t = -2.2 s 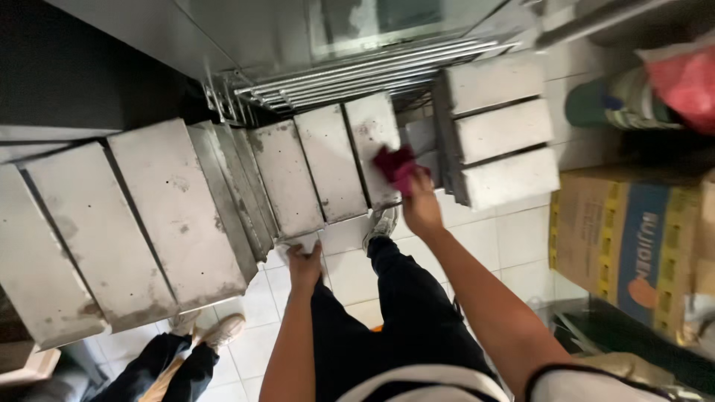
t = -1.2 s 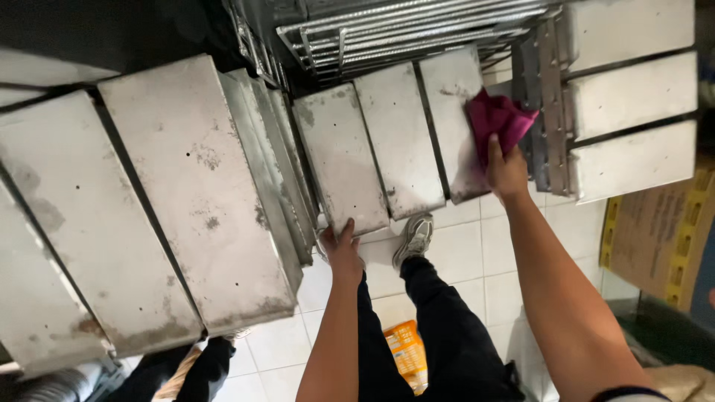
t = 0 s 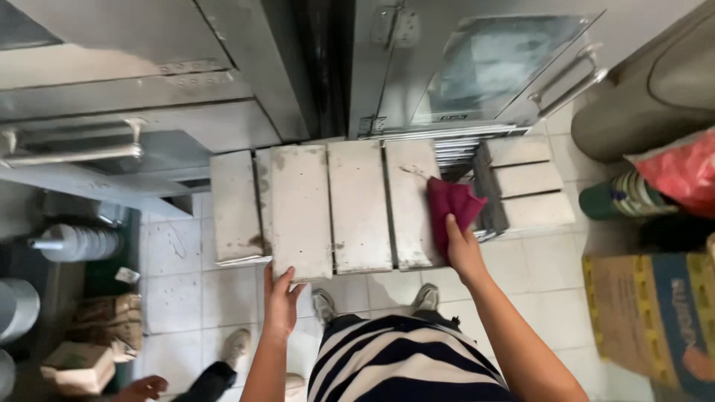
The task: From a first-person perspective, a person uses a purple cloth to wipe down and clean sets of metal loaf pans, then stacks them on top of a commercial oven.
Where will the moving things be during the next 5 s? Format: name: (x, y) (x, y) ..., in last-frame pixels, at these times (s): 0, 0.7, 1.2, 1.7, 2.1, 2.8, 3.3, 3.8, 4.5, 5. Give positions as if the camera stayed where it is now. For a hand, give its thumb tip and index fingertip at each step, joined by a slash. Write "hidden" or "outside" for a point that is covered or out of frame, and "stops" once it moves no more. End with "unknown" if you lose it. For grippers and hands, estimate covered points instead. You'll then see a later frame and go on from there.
purple cloth: (452, 210) (297, 254) (236, 228) (265, 242) (351, 179) (309, 138) (275, 175) (277, 146) (440, 98) (413, 174)
set of three joined metal loaf pans: (360, 207) (315, 205) (313, 205) (316, 206) (314, 204) (315, 210) (312, 205) (316, 208) (317, 215) (311, 219)
left hand: (293, 277)/(282, 267) (254, 271)/(247, 264) (250, 265)/(244, 264) (246, 268)/(247, 262) (247, 261)/(246, 259) (248, 263)/(247, 260) (244, 256)/(244, 257) (248, 263)/(246, 263) (270, 264)/(252, 280) (245, 252)/(212, 263)
right hand: (453, 222)/(448, 220) (304, 284)/(283, 265) (250, 259)/(219, 247) (276, 278)/(264, 272) (337, 206)/(348, 200) (296, 153)/(315, 139) (267, 209)/(282, 205) (261, 177)/(272, 163) (452, 105)/(449, 100) (423, 176)/(427, 178)

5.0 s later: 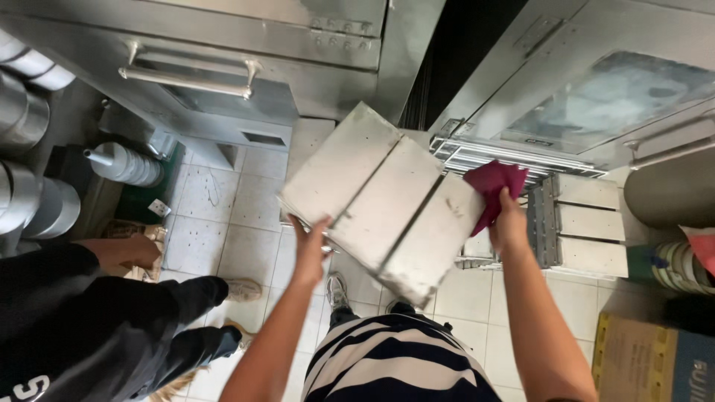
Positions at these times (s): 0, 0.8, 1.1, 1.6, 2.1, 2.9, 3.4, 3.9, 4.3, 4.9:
purple cloth: (494, 188) (459, 250) (442, 186) (450, 214) (336, 199) (390, 119) (462, 126) (546, 87) (522, 103) (530, 80)
set of three joined metal loaf pans: (385, 204) (369, 210) (366, 209) (366, 209) (363, 206) (366, 204) (374, 207) (391, 160) (377, 150) (361, 148)
left hand: (332, 220)/(289, 221) (315, 168)/(307, 178) (312, 169)/(307, 183) (297, 168)/(280, 173) (315, 226)/(307, 215) (317, 223)/(304, 217) (324, 220)/(307, 197) (312, 189)/(297, 151) (325, 207)/(299, 173) (315, 194)/(268, 134)
right hand: (508, 193)/(505, 196) (459, 238)/(457, 244) (446, 178)/(442, 188) (454, 202)/(455, 209) (327, 233)/(314, 211) (376, 136)/(385, 117) (468, 130)/(468, 132) (551, 114)/(555, 93) (528, 146)/(526, 121) (529, 107)/(541, 87)

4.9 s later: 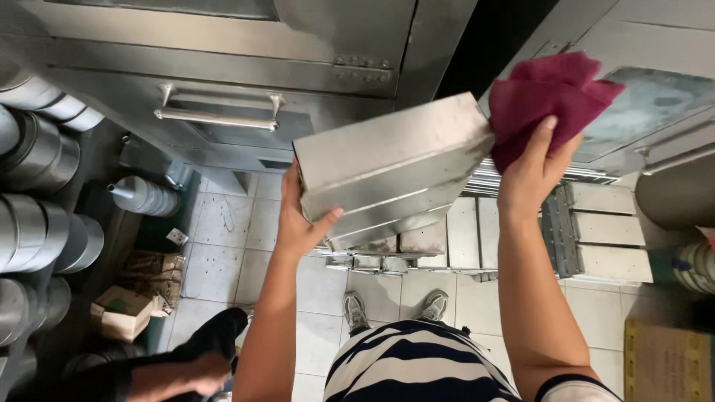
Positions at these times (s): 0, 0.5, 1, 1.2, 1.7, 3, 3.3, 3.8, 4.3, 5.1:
purple cloth: (547, 103) (349, 172) (330, 175) (427, 123) (474, 199) (459, 132) (488, 169) (458, 226) (457, 232) (416, 123)
set of three joined metal loaf pans: (389, 173) (410, 179) (408, 173) (377, 192) (384, 181) (372, 186) (386, 173) (382, 183) (387, 179) (365, 178)
left hand: (344, 218)/(297, 163) (345, 232)/(322, 194) (339, 228)/(324, 190) (341, 224)/(300, 173) (344, 228)/(306, 177) (300, 199)/(279, 215) (272, 151)/(287, 134) (317, 94)/(327, 91) (386, 210)/(360, 149) (337, 199)/(334, 166)
right hand: (549, 128)/(558, 109) (335, 216)/(327, 189) (316, 228)/(303, 192) (424, 159)/(422, 136) (469, 190)/(465, 191) (461, 155)/(446, 148) (485, 194)/(478, 180) (451, 264)/(449, 241) (447, 273)/(438, 259) (412, 144)/(405, 133)

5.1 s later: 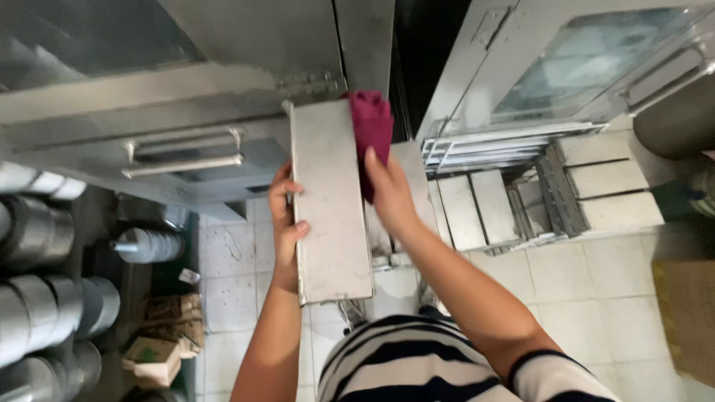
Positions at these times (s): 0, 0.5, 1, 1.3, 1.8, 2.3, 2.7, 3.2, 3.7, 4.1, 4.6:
purple cloth: (371, 132) (359, 113) (369, 180) (357, 186) (364, 161) (371, 174) (379, 264) (305, 182) (313, 231) (304, 108) (334, 196)
set of three joined metal loaf pans: (330, 201) (319, 202) (315, 202) (317, 200) (317, 201) (317, 202) (319, 202) (312, 212) (318, 200) (329, 203) (337, 209)
left hand: (305, 230)/(297, 195) (290, 228)/(286, 194) (275, 230)/(270, 197) (279, 230)/(277, 195) (281, 226)/(277, 194) (278, 225)/(276, 194) (285, 221)/(283, 192) (278, 221)/(260, 176) (267, 197)/(254, 166) (302, 222)/(267, 163) (315, 228)/(276, 165)
right hand: (370, 155)/(365, 143) (354, 136)/(357, 125) (364, 190)/(365, 181) (352, 213)/(350, 186) (359, 177)/(361, 160) (363, 188)/(368, 174) (374, 273)/(375, 262) (311, 213)/(298, 181) (325, 275)/(315, 254) (318, 140)/(323, 124) (349, 221)/(339, 198)

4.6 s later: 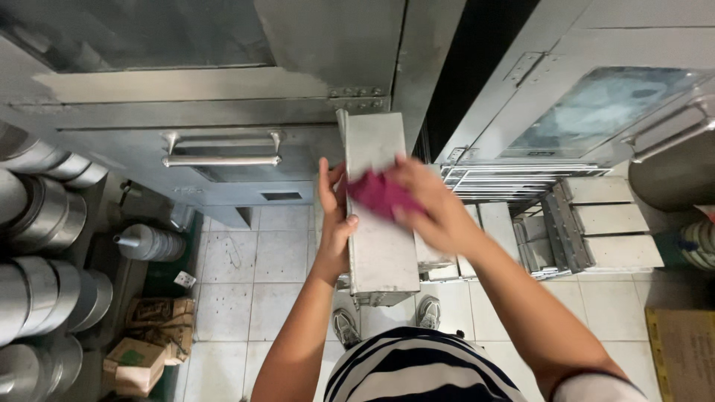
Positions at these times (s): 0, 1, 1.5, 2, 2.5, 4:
purple cloth: (382, 195) (493, 235) (528, 294) (534, 288) (621, 206) outside
set of three joined metal loaf pans: (380, 210) (409, 204) (441, 214) (456, 213) (504, 212) (642, 168)
left hand: (361, 224)/(323, 165) (386, 229)/(386, 193) (419, 269)/(413, 237) (439, 277)/(432, 248) (536, 250)/(523, 213) (541, 199)/(500, 199)
right hand: (394, 220)/(386, 198) (504, 233)/(494, 227) (467, 312)/(533, 286) (468, 288)/(539, 281) (570, 235)/(626, 195) outside

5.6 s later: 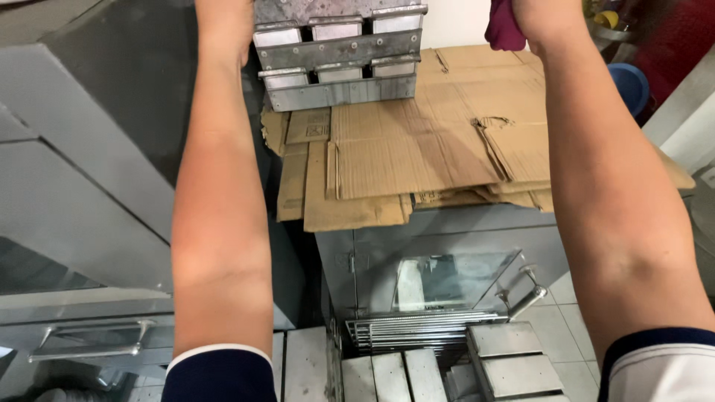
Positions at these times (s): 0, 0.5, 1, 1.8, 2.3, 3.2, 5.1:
purple cloth: (503, 25) outside outside outside (430, 34) (441, 81) (636, 151)
right hand: outside/(517, 14) outside outside outside (407, 54)/(424, 50) (431, 63)/(428, 73) (603, 159)/(622, 161)

